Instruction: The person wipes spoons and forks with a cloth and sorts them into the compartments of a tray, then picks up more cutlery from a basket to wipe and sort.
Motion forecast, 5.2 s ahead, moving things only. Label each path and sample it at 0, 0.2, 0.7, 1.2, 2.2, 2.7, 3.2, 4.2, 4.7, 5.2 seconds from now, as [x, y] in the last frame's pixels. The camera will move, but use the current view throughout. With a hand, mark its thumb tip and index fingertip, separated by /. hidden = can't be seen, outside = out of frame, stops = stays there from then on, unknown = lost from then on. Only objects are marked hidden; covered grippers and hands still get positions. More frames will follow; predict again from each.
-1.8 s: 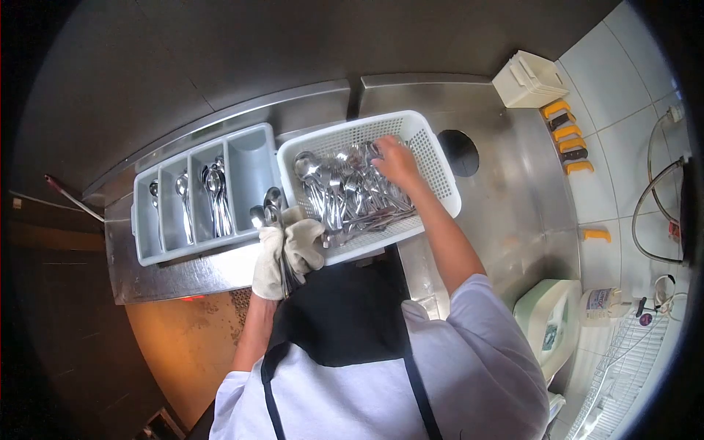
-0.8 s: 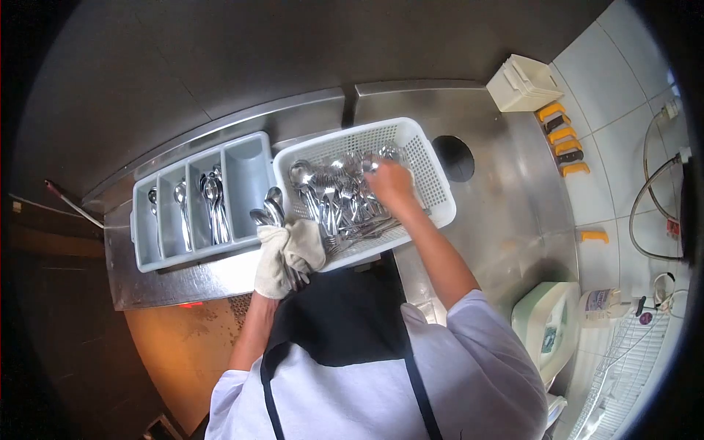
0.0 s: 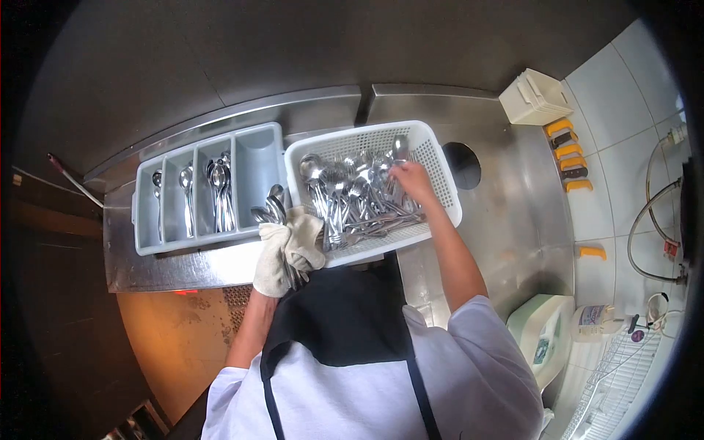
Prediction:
white ceramic soup spoon: hidden hidden hidden [418, 186] hidden hidden [408, 187] [370, 196] stops
metal spoon: hidden hidden hidden hidden [383, 163] [386, 131] [271, 203] [264, 203] [268, 197] hidden
metal spoon: hidden hidden hidden hidden hidden hidden hidden [405, 161] [365, 145] hidden
left hand: [288, 232]/[285, 228] [289, 231]/[286, 226] [286, 231]/[288, 225] [280, 230]/[291, 224] [280, 231]/[291, 222] [276, 221]/[296, 225] [294, 230]/[298, 224] [281, 226]/[298, 227] [275, 211]/[301, 218] [285, 232]/[292, 229]
right hand: [394, 171]/[397, 177] [392, 160]/[396, 167] [391, 173]/[399, 168] [371, 169]/[371, 166] [392, 163]/[392, 154] [381, 137]/[381, 124] [411, 185]/[418, 177] [403, 171]/[415, 167] [370, 148]/[366, 152] [404, 173]/[413, 173]

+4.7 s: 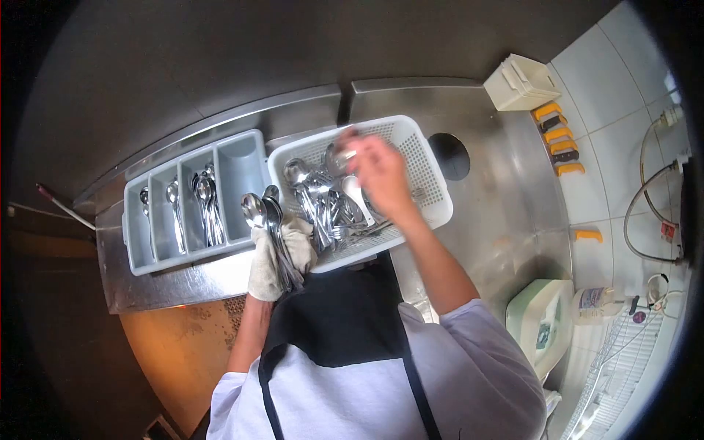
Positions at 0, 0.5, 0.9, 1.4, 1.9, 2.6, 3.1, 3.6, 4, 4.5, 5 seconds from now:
bunch of metal spoons: [267, 218] [261, 217] [265, 217] [270, 217] [259, 223] [245, 226] [249, 223] [257, 220] [254, 220] [264, 216] [268, 215]
metal spoon: hidden [391, 158] [407, 134] hidden hidden hidden hidden hidden hidden hidden hidden
metal spoon: hidden hidden hidden hidden hidden [396, 151] [411, 138] [384, 132] hidden hidden hidden
left hand: [261, 223]/[288, 228] [273, 243]/[280, 239] [277, 246]/[280, 230] [289, 240]/[289, 235] [276, 242]/[280, 241] [266, 246]/[270, 236] [266, 240]/[271, 233] [272, 236]/[273, 238] [266, 241]/[262, 240] [278, 237]/[273, 231] [281, 239]/[290, 235]
right hand: [351, 152]/[348, 155] [391, 170]/[400, 169] [399, 148]/[406, 149] [368, 168]/[373, 168] [387, 166]/[390, 164] [393, 168]/[401, 173] [407, 153]/[402, 156] [376, 153]/[370, 147] [379, 179]/[391, 179] [387, 192]/[387, 197] [387, 155]/[385, 153]

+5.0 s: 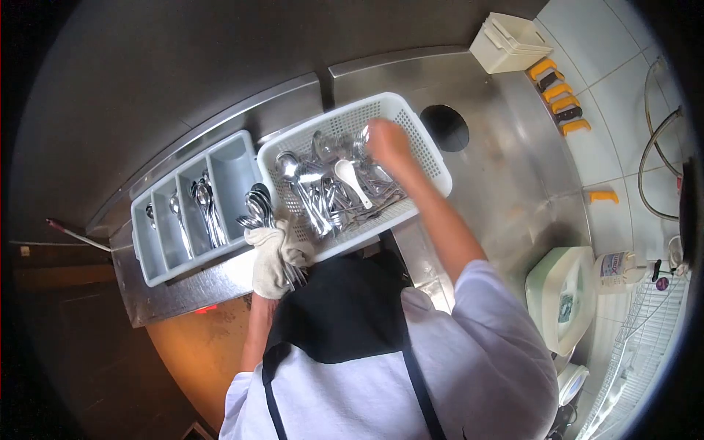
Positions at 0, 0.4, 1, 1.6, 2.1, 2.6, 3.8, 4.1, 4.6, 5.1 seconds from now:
white cloth: [278, 253] [271, 251] [268, 253] [269, 251] [271, 254] [263, 263] [184, 324] [186, 304] [195, 292] [189, 303]
bunch of metal spoons: [257, 210] [243, 224] [242, 222] [246, 218] [259, 212] [240, 225] [130, 300] [170, 279] [181, 285] [158, 300]
left hand: [273, 233]/[281, 228] [262, 247]/[255, 247] [249, 242]/[248, 242] [258, 237]/[257, 236] [246, 234]/[257, 228] [266, 239]/[271, 239] [143, 313]/[140, 321] [194, 305]/[198, 305] [205, 315]/[204, 314] [177, 313]/[187, 321]
right hand: [372, 134]/[370, 132] [381, 140]/[381, 130] [378, 146]/[379, 131] [386, 112]/[385, 104] [390, 93]/[385, 85] [279, 199]/[278, 182] [198, 303]/[191, 290] [185, 284]/[179, 276] [193, 237]/[189, 232] [185, 251]/[181, 259]

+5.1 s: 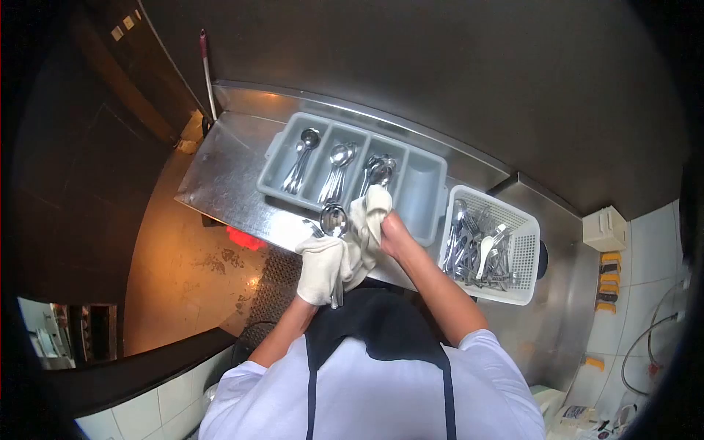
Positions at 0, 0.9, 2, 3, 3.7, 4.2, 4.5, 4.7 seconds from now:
white cloth: [347, 247] [309, 262] [319, 256] [303, 262] [321, 261] [326, 257] [326, 254] [312, 257]
bunch of metal spoons: [332, 223] [298, 228] [315, 229] [299, 229] [316, 226] [317, 235] [314, 232] [303, 230]
left hand: [350, 250]/[347, 263] [320, 252]/[320, 254] [325, 262]/[328, 261] [322, 251]/[322, 258] [327, 253]/[331, 255] [336, 257]/[338, 268] [327, 256]/[330, 262] [316, 252]/[318, 257]
right hand: [369, 205]/[358, 207] [320, 235]/[312, 234] [349, 196]/[341, 192] [309, 237]/[306, 228] [338, 233]/[332, 231] [350, 229]/[341, 222] [342, 230]/[340, 222] [327, 227]/[324, 218]

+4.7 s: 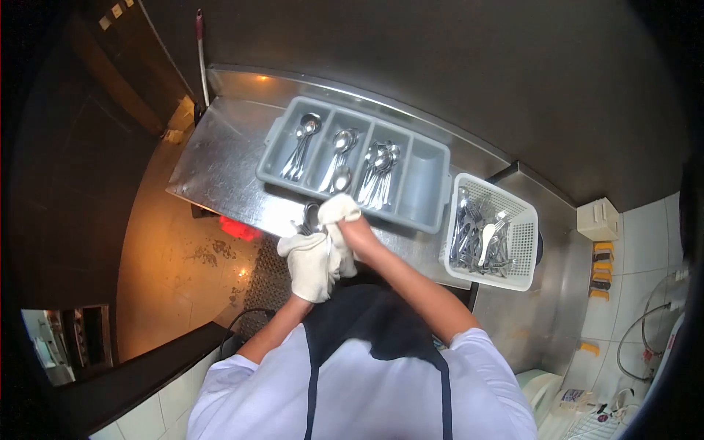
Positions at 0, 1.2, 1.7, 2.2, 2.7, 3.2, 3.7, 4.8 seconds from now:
white cloth: [320, 247] [341, 233] [338, 232] [342, 236] [339, 246] [345, 226] [324, 227] [347, 237]
bunch of metal spoons: [310, 219] [333, 204] [328, 207] [336, 211] [334, 212] [331, 222] [319, 217] [351, 200]
left hand: [325, 242]/[327, 248] [343, 229]/[345, 238] [344, 234]/[340, 239] [346, 238]/[347, 241] [348, 235]/[346, 243] [349, 240]/[345, 250] [335, 234]/[334, 248] [348, 227]/[345, 227]
right hand: [335, 216]/[332, 207] [361, 197]/[351, 197] [368, 196]/[361, 206] [358, 199]/[350, 197] [358, 206]/[348, 210] [376, 172]/[364, 177] [339, 179]/[328, 183] [366, 199]/[360, 209]

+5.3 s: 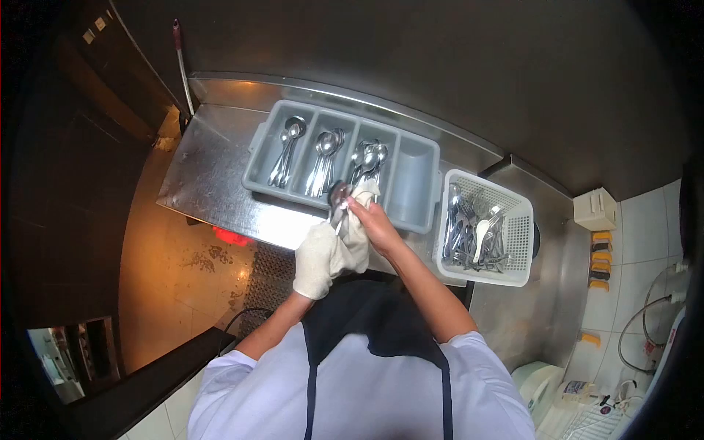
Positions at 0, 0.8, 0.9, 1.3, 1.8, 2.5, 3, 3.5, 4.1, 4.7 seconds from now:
white cloth: [334, 244] [348, 237] [343, 241] [332, 239] [345, 234] [310, 238] [314, 249] [362, 246] [427, 239] [439, 239]
bunch of metal spoons: [339, 206] [353, 204] [355, 208] [318, 192] [356, 218] hidden hidden hidden hidden hidden
large metal ladle: hidden hidden hidden hidden hidden [467, 198] [458, 194] [454, 196] [525, 195] [471, 195]
left hand: [338, 242]/[331, 240] [342, 249]/[342, 238] [338, 252]/[337, 239] [326, 240]/[321, 226] [344, 265]/[346, 247] [286, 212]/[286, 200] [345, 230]/[324, 217] [360, 221]/[365, 215] [425, 205]/[447, 214] [456, 230]/[453, 228]
right hand: [349, 200]/[344, 204] [363, 199]/[362, 189] [371, 187]/[369, 179] [355, 193]/[345, 197] [370, 186]/[361, 190] [398, 226]/[398, 227] [453, 192]/[463, 190] [449, 193]/[453, 190] [527, 190]/[528, 184] [484, 206]/[487, 206]

